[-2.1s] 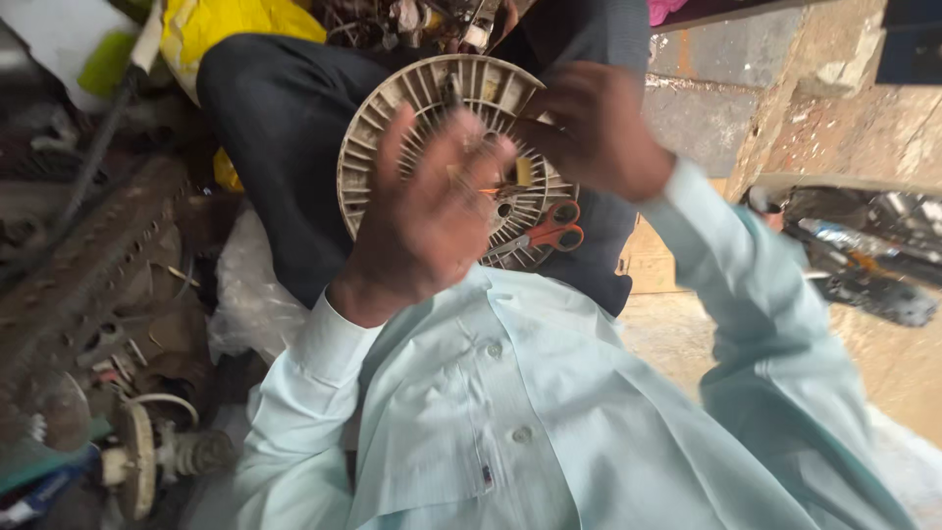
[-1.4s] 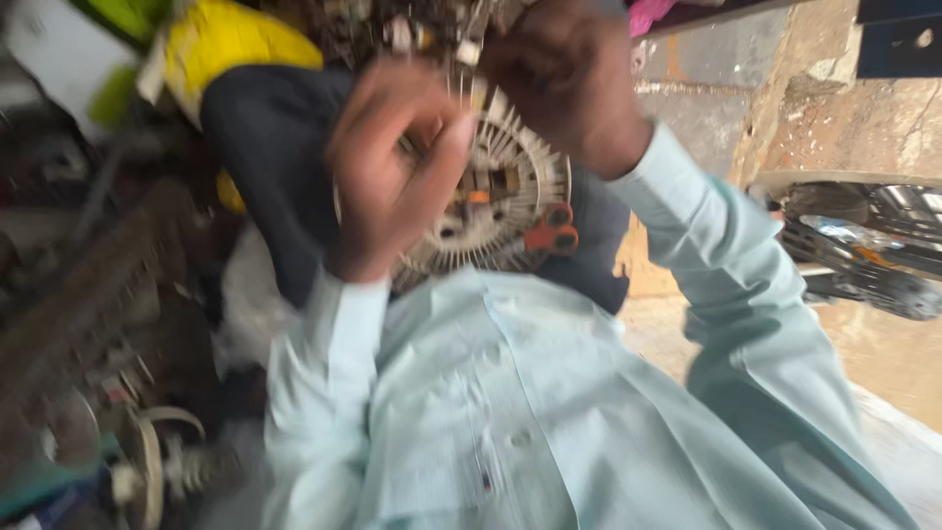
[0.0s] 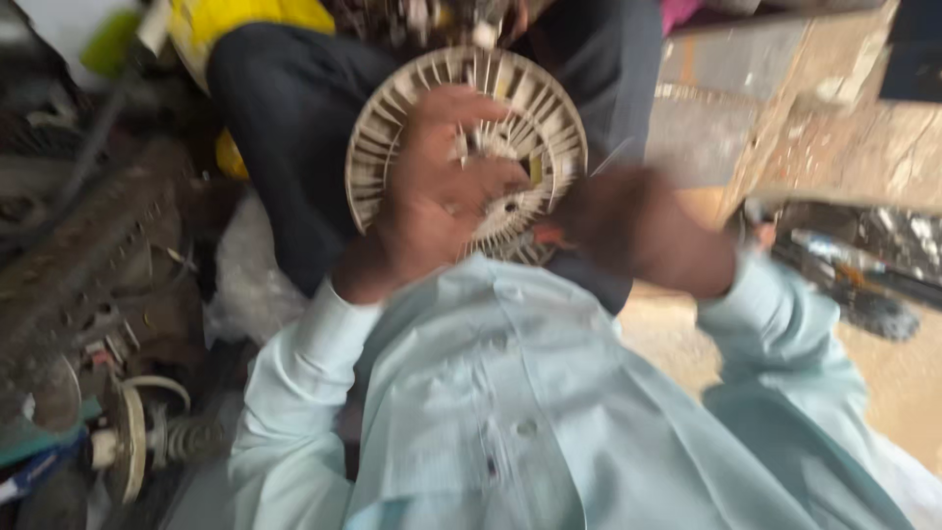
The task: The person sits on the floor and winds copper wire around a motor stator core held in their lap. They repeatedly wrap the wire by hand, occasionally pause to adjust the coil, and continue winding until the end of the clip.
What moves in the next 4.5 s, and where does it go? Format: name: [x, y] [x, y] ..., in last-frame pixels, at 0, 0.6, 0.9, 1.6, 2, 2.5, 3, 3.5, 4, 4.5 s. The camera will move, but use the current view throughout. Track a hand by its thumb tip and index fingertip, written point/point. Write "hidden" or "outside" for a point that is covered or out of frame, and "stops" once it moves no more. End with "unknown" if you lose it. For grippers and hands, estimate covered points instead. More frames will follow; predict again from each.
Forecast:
motor stator core with shaft: [503, 168] [497, 168] [485, 174] [482, 171] [488, 161] [517, 173] [498, 179] [498, 172] stops
thin copper wire: hidden hidden [486, 185] [490, 188] [492, 175] [499, 185] [509, 197] [508, 190] [502, 189] [497, 188]
left hand: [481, 174]/[489, 161] [502, 196]/[511, 171] [497, 115]/[490, 103] [487, 134]/[485, 120] [506, 111]/[492, 98] [511, 184]/[503, 176] [486, 83]/[478, 81] [490, 146]/[487, 137] [519, 199]/[503, 198] [478, 162]/[485, 153]
right hand: [556, 218]/[562, 204] [563, 182]/[556, 163] [521, 110]/[518, 106] [528, 231]/[513, 218] [517, 110]/[514, 105] [581, 96]/[601, 89] [537, 116]/[549, 109] [528, 232]/[528, 214] [575, 133]/[587, 124] [549, 248]/[531, 233]

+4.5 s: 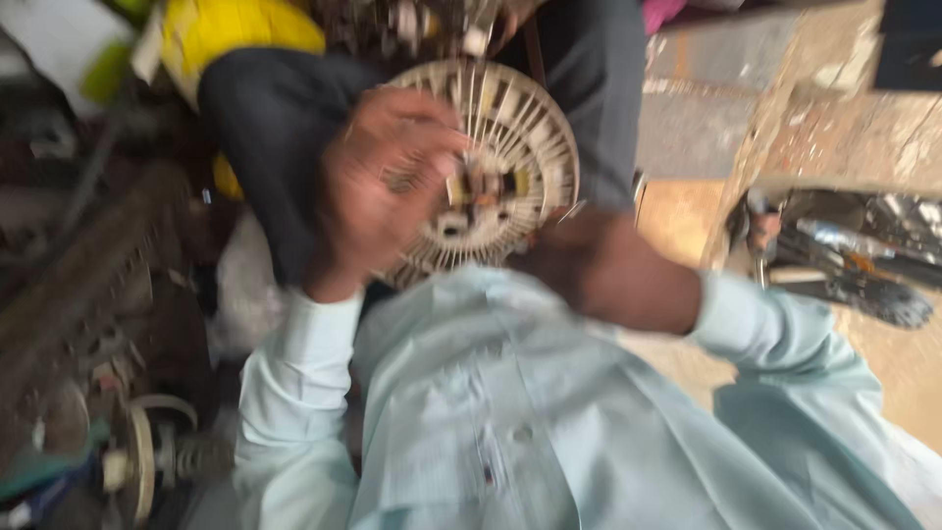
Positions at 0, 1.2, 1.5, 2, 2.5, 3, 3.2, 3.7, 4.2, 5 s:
motor stator core with shaft: [480, 183] [485, 175] [483, 184] [505, 172] [506, 179] [501, 184] [484, 186] [472, 209] [499, 202] [507, 227]
thin copper wire: [486, 199] [482, 198] [482, 197] [496, 192] [516, 196] [500, 203] [489, 208] [495, 201] [501, 193] [509, 219]
left hand: [465, 174]/[471, 165] [477, 195]/[479, 176] [491, 127]/[470, 118] [501, 144]/[494, 140] [511, 215]/[507, 208] [495, 136]/[477, 129] [472, 160]/[471, 145] [494, 161]/[480, 143] [475, 244]/[443, 179] [471, 258]/[459, 169]
right hand: [539, 257]/[520, 242] [545, 237]/[531, 217] [509, 93]/[512, 92] [521, 86]/[524, 75] [574, 236]/[563, 219] [523, 112]/[518, 96] [537, 255]/[524, 236] [522, 215]/[525, 200] [558, 111]/[570, 63] [536, 232]/[533, 213]

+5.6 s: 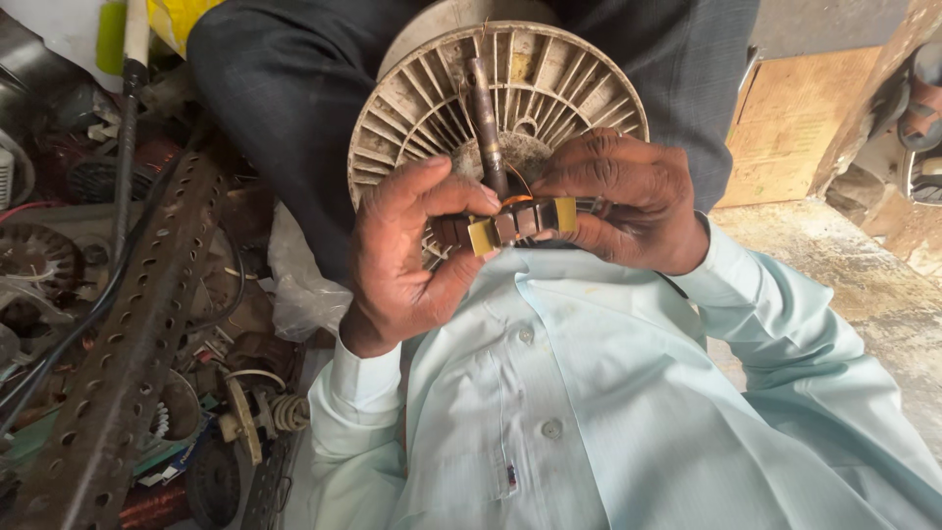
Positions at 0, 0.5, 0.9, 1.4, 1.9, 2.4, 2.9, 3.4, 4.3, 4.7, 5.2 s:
motor stator core with shaft: [515, 222] [530, 210] [530, 228] [511, 237] [504, 229] [512, 210] [515, 209] [513, 212] [517, 225] [512, 216] [489, 213]
thin copper wire: [517, 200] [520, 208] [521, 216] [553, 223] [551, 231] [548, 240] [517, 228] [515, 221] [517, 240] [545, 232] [493, 233]
left hand: [494, 245]/[443, 157] [513, 245]/[513, 234] [515, 230]/[503, 198] [523, 258]/[522, 251] [499, 212]/[499, 201] [521, 238]/[519, 231] [515, 253]/[510, 253] [519, 256]/[514, 252] [519, 179]/[493, 162] [529, 260]/[520, 250] [507, 142]/[503, 128]
right hand: [548, 238]/[544, 185] [556, 235]/[509, 203] [538, 129]/[532, 118] [614, 170]/[617, 161] [581, 286]/[562, 280] [606, 240]/[606, 229] [614, 202]/[619, 194] [613, 160]/[630, 155] [538, 125]/[539, 115] [606, 242]/[596, 231] [535, 164]/[541, 165]

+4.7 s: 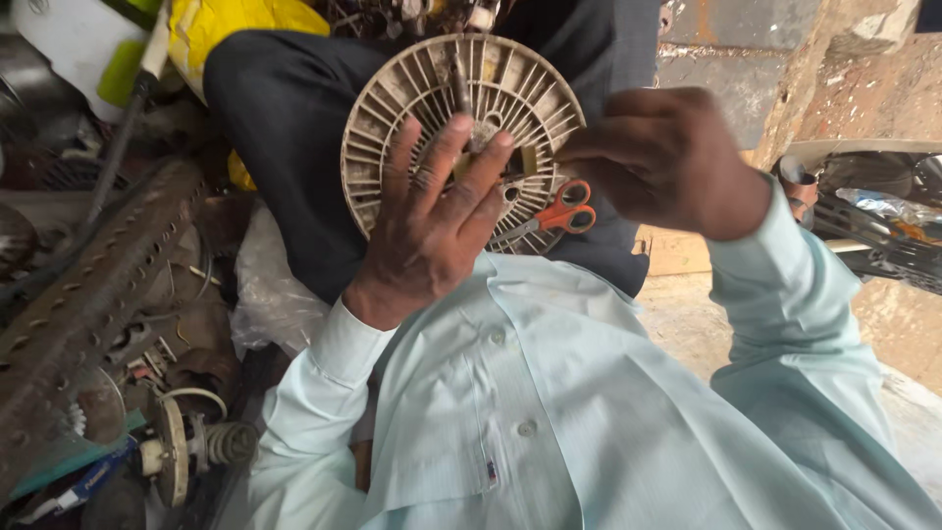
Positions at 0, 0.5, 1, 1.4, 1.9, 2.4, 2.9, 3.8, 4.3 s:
motor stator core with shaft: [489, 160] [468, 164] [492, 160] [502, 159] [489, 168] [478, 171] [479, 149] [489, 156] [470, 148]
thin copper wire: [518, 177] [471, 184] [486, 178] [493, 180] [502, 183] [489, 188] [486, 165] [514, 172] hidden
left hand: [504, 202]/[496, 195] [485, 98]/[482, 83] [496, 129]/[476, 114] [507, 183]/[508, 158] [494, 187]/[484, 178] [475, 145]/[473, 129] [467, 112]/[466, 92] [504, 166]/[492, 162] [503, 183]/[506, 168]
right hand: [571, 187]/[562, 171] [509, 118]/[514, 117] [498, 66]/[507, 59] [547, 114]/[552, 102] [552, 198]/[555, 187] [540, 238]/[539, 230] [514, 200]/[498, 191] [528, 88]/[525, 76] [543, 118]/[546, 101]

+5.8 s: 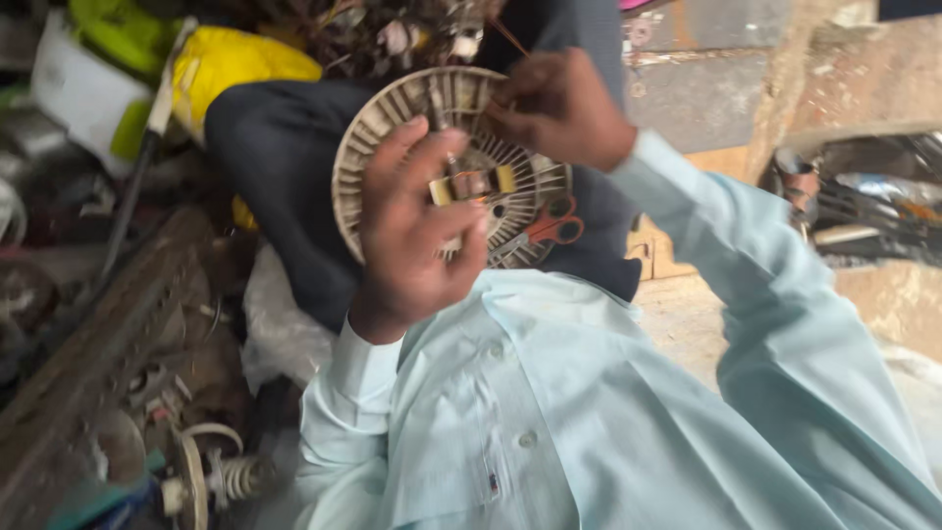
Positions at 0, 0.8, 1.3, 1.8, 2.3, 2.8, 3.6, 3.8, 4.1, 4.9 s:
motor stator core with shaft: [468, 184] [463, 193] [472, 177] [478, 193] [458, 181] [475, 187] [474, 180] [439, 190] [485, 183] [471, 190]
thin copper wire: [478, 199] [476, 206] [476, 190] [500, 205] hidden hidden [486, 192] [485, 195] [482, 200] [474, 204]
left hand: [482, 206]/[474, 196] [472, 126]/[458, 119] [461, 141]/[447, 138] [482, 209]/[473, 204] [483, 213]/[487, 195] [455, 190]/[462, 170] [474, 167]/[456, 163] [452, 153]/[441, 140] [477, 211]/[472, 201] [469, 137]/[460, 129]
right hand: [493, 120]/[495, 109] [494, 103]/[502, 94] [488, 82]/[489, 79] [496, 130]/[497, 119] [546, 160]/[536, 149] [533, 232]/[520, 223] [491, 59]/[486, 53] [486, 201]/[468, 191] [508, 133]/[507, 119] [484, 122]/[482, 117]

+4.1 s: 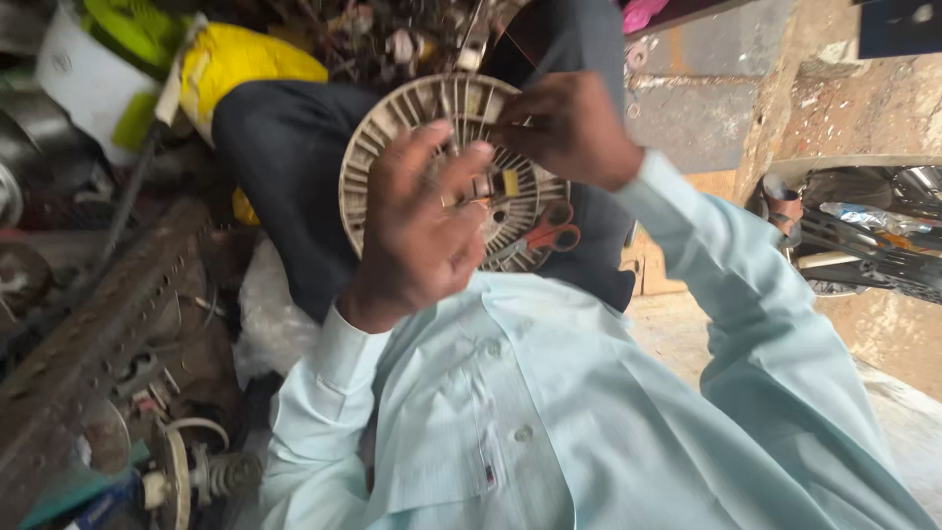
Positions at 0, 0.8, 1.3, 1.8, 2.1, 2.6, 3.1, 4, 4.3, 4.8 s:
motor stator core with shaft: [483, 183] [470, 191] [477, 191] [479, 183] [448, 194] [474, 197] [468, 191] [528, 200] [520, 200] [512, 200]
left hand: [475, 210]/[470, 200] [467, 140]/[458, 132] [474, 170]/[461, 163] [483, 207]/[477, 199] [457, 144]/[446, 133] [427, 200]/[430, 186] [476, 218]/[471, 217] [482, 223]/[492, 203] [479, 223]/[483, 206] [493, 247]/[491, 218]
right hand: [506, 137]/[504, 123] [482, 126]/[480, 121] [477, 106]/[480, 96] [519, 131]/[520, 120] [497, 200]/[480, 177] [502, 117]/[497, 109] [534, 132]/[547, 125] [830, 396]/[935, 333] [909, 440]/outside [675, 356]/[695, 291]

